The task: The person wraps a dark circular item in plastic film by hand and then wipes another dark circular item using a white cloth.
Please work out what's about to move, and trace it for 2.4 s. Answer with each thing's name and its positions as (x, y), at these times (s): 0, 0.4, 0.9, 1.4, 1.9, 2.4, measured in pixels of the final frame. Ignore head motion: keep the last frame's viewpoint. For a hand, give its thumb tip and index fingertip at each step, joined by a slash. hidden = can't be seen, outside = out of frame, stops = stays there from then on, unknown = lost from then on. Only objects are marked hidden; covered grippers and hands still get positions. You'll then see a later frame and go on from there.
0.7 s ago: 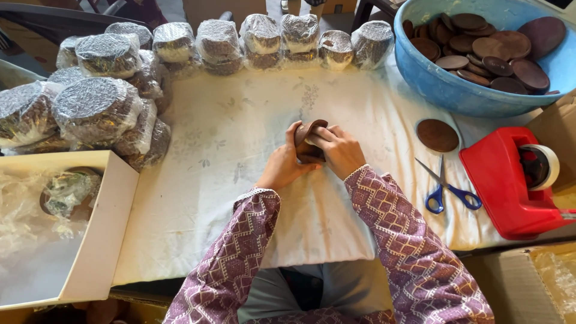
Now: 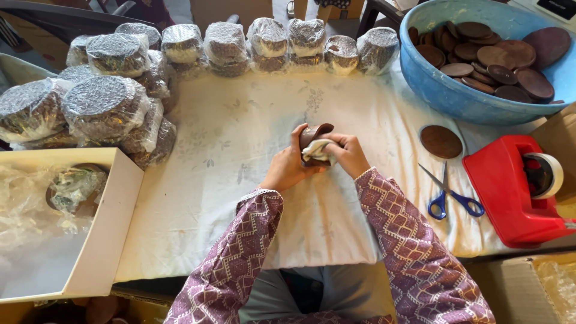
dark brown wooden coaster holder: (315, 144) (314, 143) (316, 144) (316, 142) (318, 145) (304, 126)
white wiping cloth: (318, 150) (323, 144) (319, 153) (318, 148) (325, 152) (345, 126)
left hand: (324, 170)/(302, 123) (321, 168)/(302, 121) (323, 169)/(305, 121) (323, 169)/(304, 121) (324, 171)/(306, 122) (321, 152)/(293, 113)
right hand: (326, 147)/(318, 139) (322, 145)/(321, 134) (329, 155)/(314, 154) (319, 147)/(315, 143) (326, 152)/(324, 147) (352, 125)/(353, 118)

